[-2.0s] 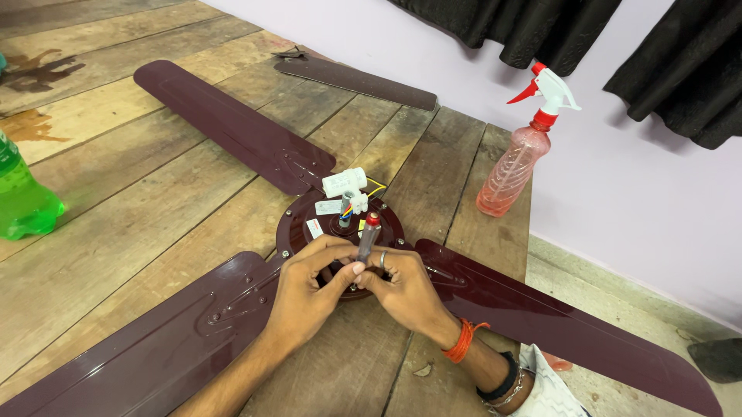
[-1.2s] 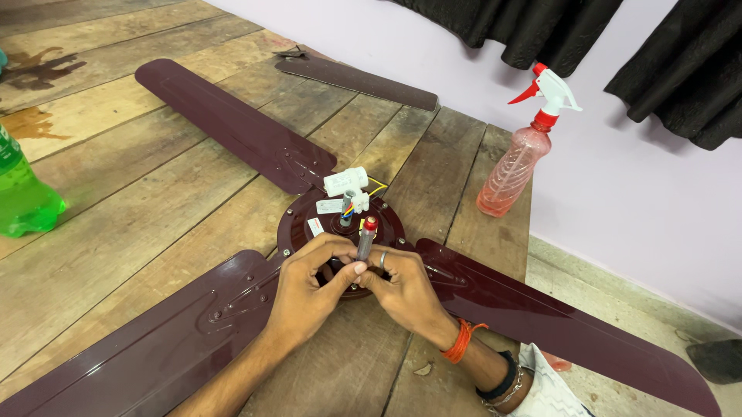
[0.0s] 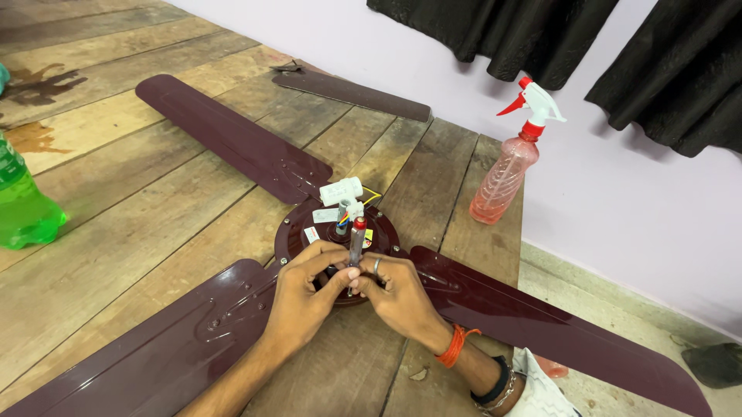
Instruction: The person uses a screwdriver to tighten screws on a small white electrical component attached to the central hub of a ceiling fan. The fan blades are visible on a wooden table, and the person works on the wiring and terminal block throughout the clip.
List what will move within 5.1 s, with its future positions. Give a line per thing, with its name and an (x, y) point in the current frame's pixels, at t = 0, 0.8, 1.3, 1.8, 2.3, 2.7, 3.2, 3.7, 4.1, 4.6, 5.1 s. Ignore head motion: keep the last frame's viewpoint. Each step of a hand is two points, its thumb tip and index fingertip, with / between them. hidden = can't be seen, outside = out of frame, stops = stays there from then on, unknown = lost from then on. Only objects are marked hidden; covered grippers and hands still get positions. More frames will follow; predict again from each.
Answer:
right hand: (353, 280)/(346, 272) (348, 280)/(340, 261) (350, 281)/(342, 263) (348, 280)/(358, 279) (348, 280)/(359, 282) (347, 284)/(356, 280) (346, 285)/(355, 279) (349, 275)/(361, 281) (351, 277)/(346, 268) (351, 278)/(345, 266) (351, 280)/(348, 272)

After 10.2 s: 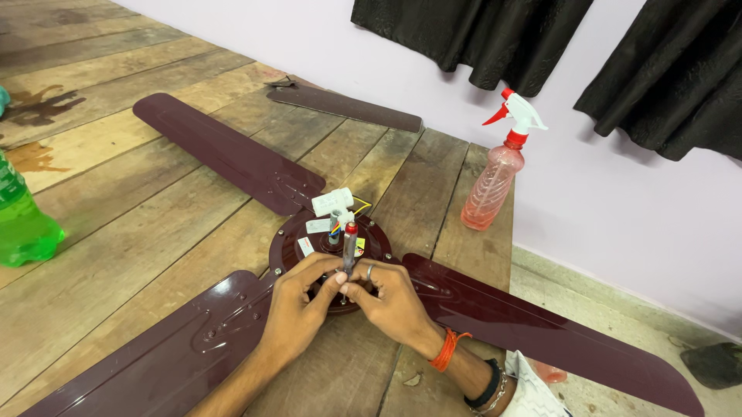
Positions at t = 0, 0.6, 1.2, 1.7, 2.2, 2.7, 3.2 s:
clear tester screwdriver with red cap: (348, 256) (351, 255) (379, 213) (364, 236) (370, 252) (420, 235) (420, 235)
left hand: (343, 276)/(347, 264) (341, 274)/(343, 247) (331, 265)/(334, 241) (329, 263)/(330, 239) (329, 264)/(331, 242) (330, 264)/(335, 244) (334, 266)/(340, 254)
right hand: (344, 286)/(346, 288) (341, 288)/(342, 287) (387, 244)/(405, 222) (369, 256)/(371, 247) (363, 259)/(363, 252) stops

